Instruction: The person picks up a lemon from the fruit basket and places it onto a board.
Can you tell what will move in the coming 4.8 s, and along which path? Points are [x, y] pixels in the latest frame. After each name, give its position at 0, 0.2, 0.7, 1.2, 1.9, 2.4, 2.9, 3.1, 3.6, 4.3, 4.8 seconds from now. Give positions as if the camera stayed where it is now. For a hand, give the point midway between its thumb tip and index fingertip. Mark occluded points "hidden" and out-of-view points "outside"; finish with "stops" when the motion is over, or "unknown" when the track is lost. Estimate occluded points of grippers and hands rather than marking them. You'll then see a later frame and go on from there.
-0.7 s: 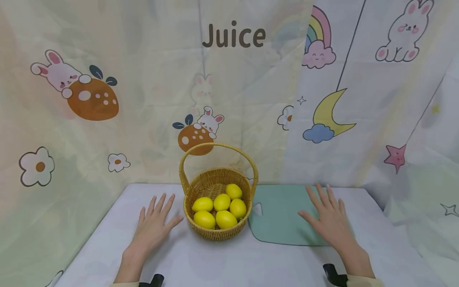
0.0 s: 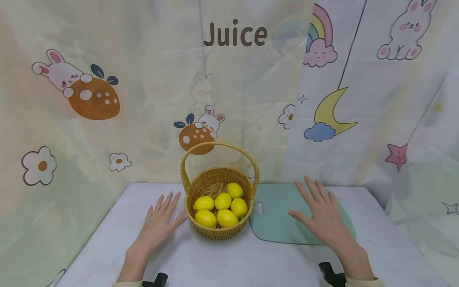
yellow lemon: [227, 218] [227, 218] [227, 218] [227, 218] [227, 218] [227, 218] [220, 219] [220, 219] [226, 214] [247, 201] [268, 194]

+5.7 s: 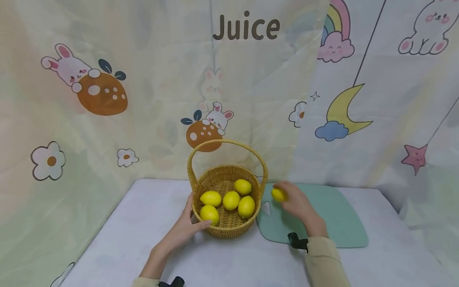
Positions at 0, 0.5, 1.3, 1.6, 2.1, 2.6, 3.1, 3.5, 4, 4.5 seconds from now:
yellow lemon: [280, 195] [278, 193] [278, 184] stops
yellow lemon: [247, 207] [247, 207] [247, 207] [247, 207] [247, 207] [247, 207] [247, 207] [242, 208] [236, 209] [235, 208]
right hand: [281, 194] [281, 194] [285, 187] [285, 181] [280, 175] [260, 183] [241, 197] [235, 207] stops

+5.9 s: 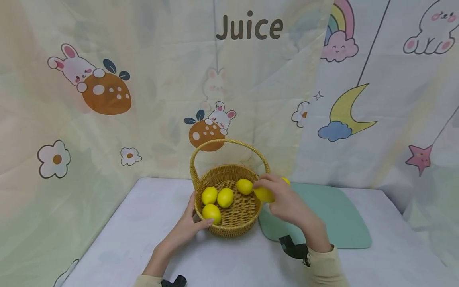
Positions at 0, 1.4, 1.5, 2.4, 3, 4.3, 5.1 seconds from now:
yellow lemon: [264, 193] [284, 202] [284, 203] [283, 197] [287, 197] stops
right hand: [267, 197] [283, 201] [284, 201] [288, 198] [287, 190] [254, 190] [222, 210]

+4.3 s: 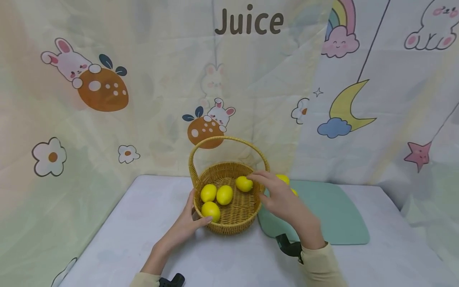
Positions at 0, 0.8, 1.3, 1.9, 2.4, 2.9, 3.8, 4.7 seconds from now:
yellow lemon: [211, 211] [211, 211] [211, 212] [221, 216] [227, 214] [230, 205] [257, 196] [282, 201]
right hand: [254, 188] [221, 208] [218, 214] [216, 219] [226, 217] [229, 208] [255, 197] [282, 203]

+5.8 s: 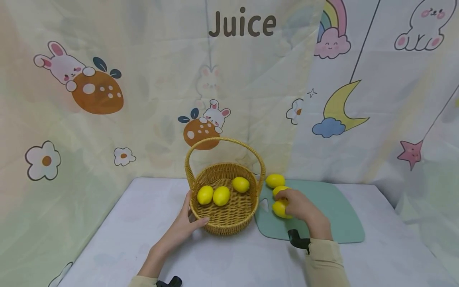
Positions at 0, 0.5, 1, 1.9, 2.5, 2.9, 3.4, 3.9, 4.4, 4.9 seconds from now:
yellow lemon: [241, 185] [241, 185] [241, 185] [241, 185] [236, 183] [237, 182] [236, 197] [235, 205] [241, 197] [259, 189]
right hand: [284, 206] [280, 199] [264, 197] [233, 196] [233, 193] [235, 191] [234, 197] [236, 205] [240, 199] [260, 191]

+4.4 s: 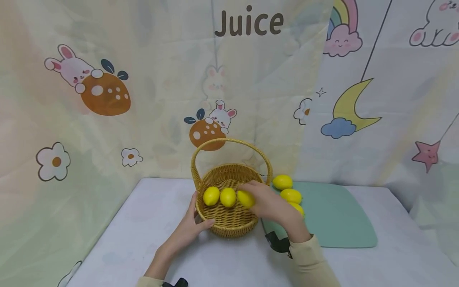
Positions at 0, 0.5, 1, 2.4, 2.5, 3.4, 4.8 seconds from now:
yellow lemon: [247, 199] [266, 191] [292, 181] [303, 186] [302, 186] [306, 186] [306, 186]
right hand: [246, 200] [266, 193] [292, 183] [308, 187] [309, 187] [308, 174] [267, 180]

